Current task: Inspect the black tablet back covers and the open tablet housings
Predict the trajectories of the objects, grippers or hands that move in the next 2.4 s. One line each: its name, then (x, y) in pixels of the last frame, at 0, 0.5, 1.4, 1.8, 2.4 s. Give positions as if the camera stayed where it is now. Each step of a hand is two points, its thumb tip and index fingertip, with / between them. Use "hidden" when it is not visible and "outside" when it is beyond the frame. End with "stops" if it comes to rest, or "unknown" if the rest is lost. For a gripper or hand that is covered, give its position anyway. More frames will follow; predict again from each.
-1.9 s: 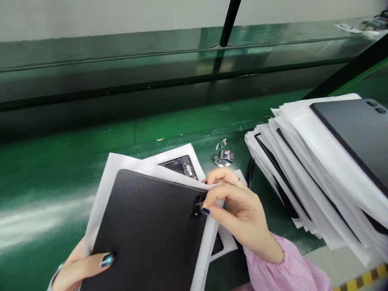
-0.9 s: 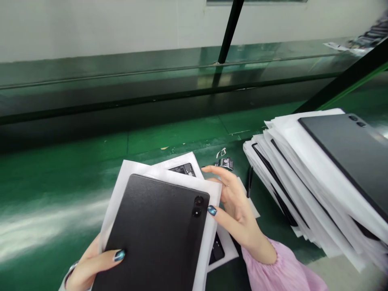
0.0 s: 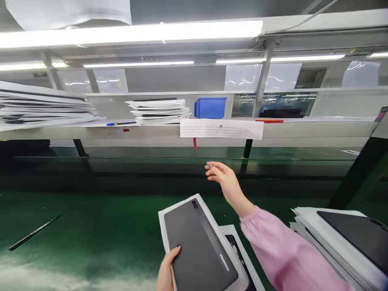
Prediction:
small piece of red tape: hidden (194, 145) (199, 201) (199, 192) (200, 199)
right hand: (208, 164)/(208, 164) (194, 140)/(193, 141) (196, 202)/(199, 204) (199, 200)/(197, 194) (198, 201)/(201, 201)

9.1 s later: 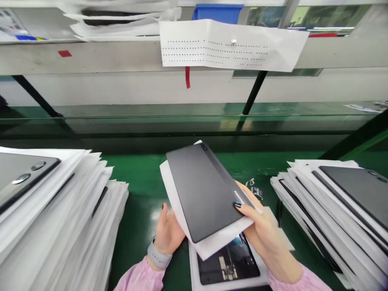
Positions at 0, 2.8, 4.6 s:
black tablet back cover with white foam sheet: (203, 191) (208, 214) (220, 203)
left hand: (168, 202)/(188, 201) (189, 223)/(181, 217) (197, 215)/(200, 219)
right hand: (236, 199)/(232, 182) (233, 209)/(225, 222) (242, 199)/(233, 193)

